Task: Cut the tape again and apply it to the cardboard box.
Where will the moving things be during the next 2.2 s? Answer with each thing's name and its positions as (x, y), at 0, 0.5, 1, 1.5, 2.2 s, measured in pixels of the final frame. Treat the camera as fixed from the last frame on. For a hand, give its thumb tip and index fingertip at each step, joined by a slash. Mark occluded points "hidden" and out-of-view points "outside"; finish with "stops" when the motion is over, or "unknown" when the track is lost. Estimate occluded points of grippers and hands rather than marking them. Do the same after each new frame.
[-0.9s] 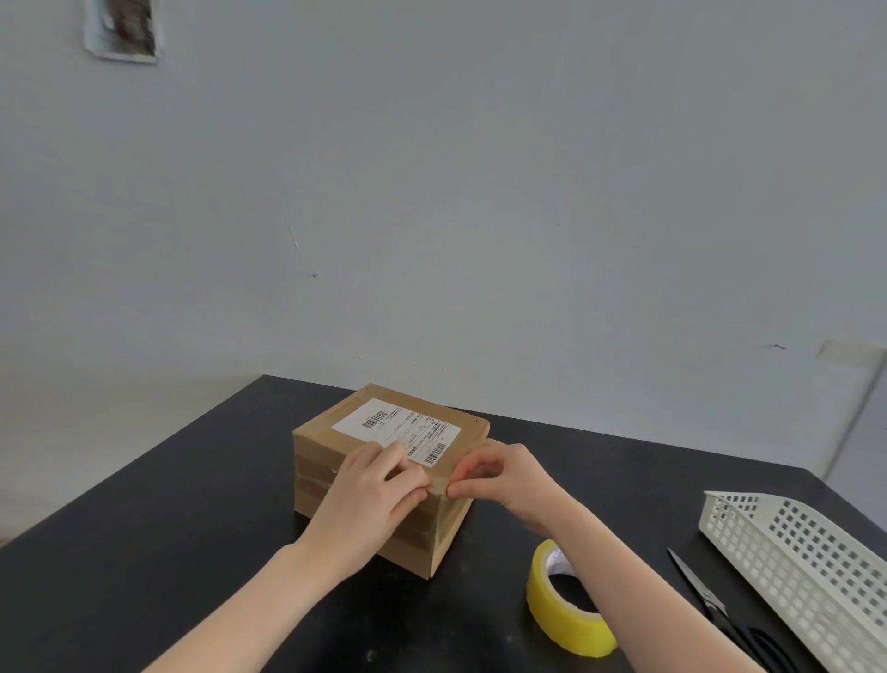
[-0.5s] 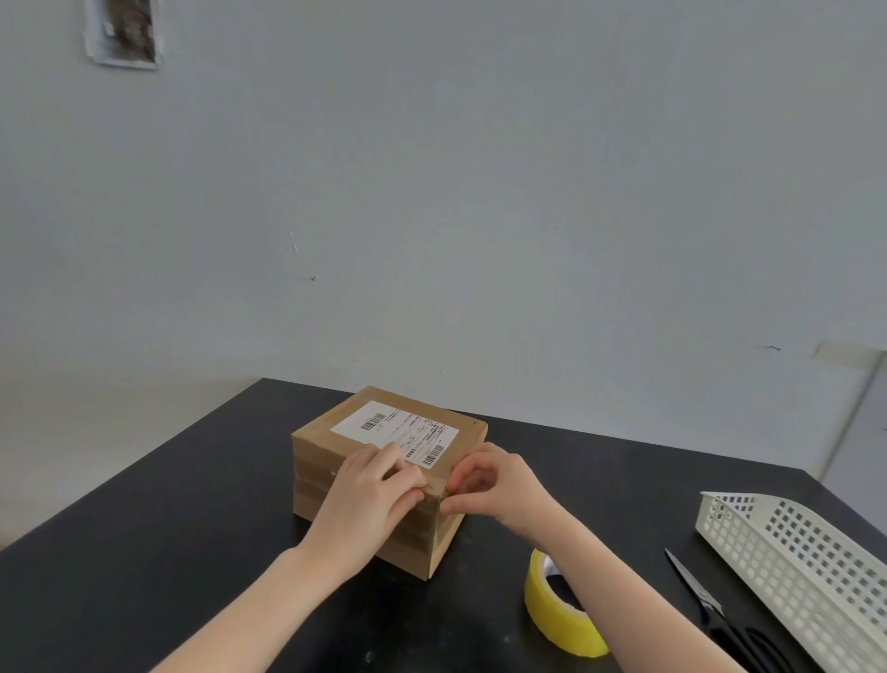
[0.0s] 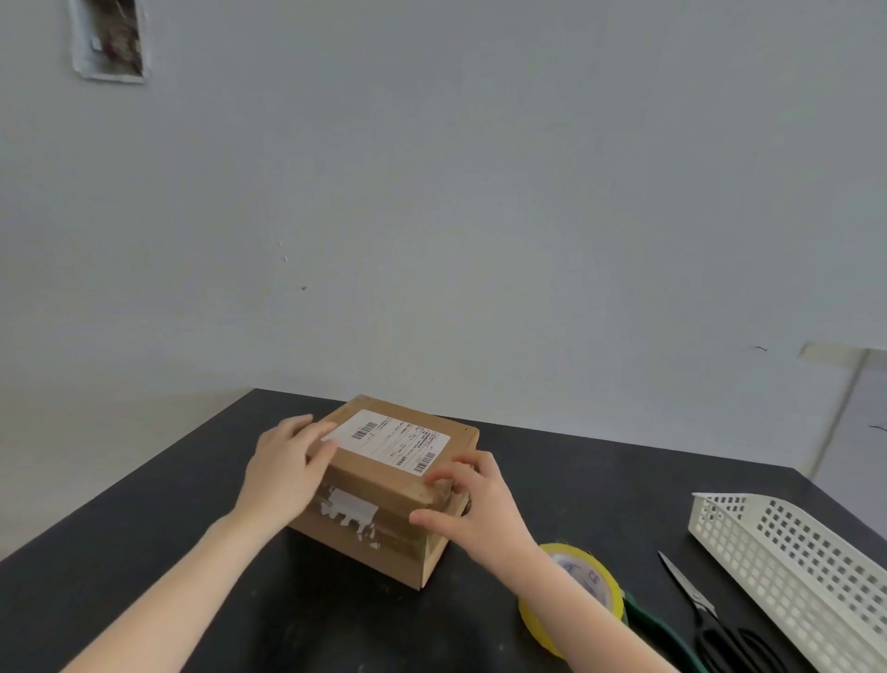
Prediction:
brown cardboard box with shipping label: (383, 486) (416, 499) (418, 539) (418, 539) (472, 536)
left hand: (333, 440)/(338, 424) (372, 478)/(390, 472) (409, 476)/(426, 449) (379, 463)/(378, 436) (427, 481)/(415, 447)
right hand: (411, 512)/(423, 477) (501, 478)/(486, 457) (521, 454)/(514, 439) (486, 488)/(510, 455) (541, 479)/(534, 452)

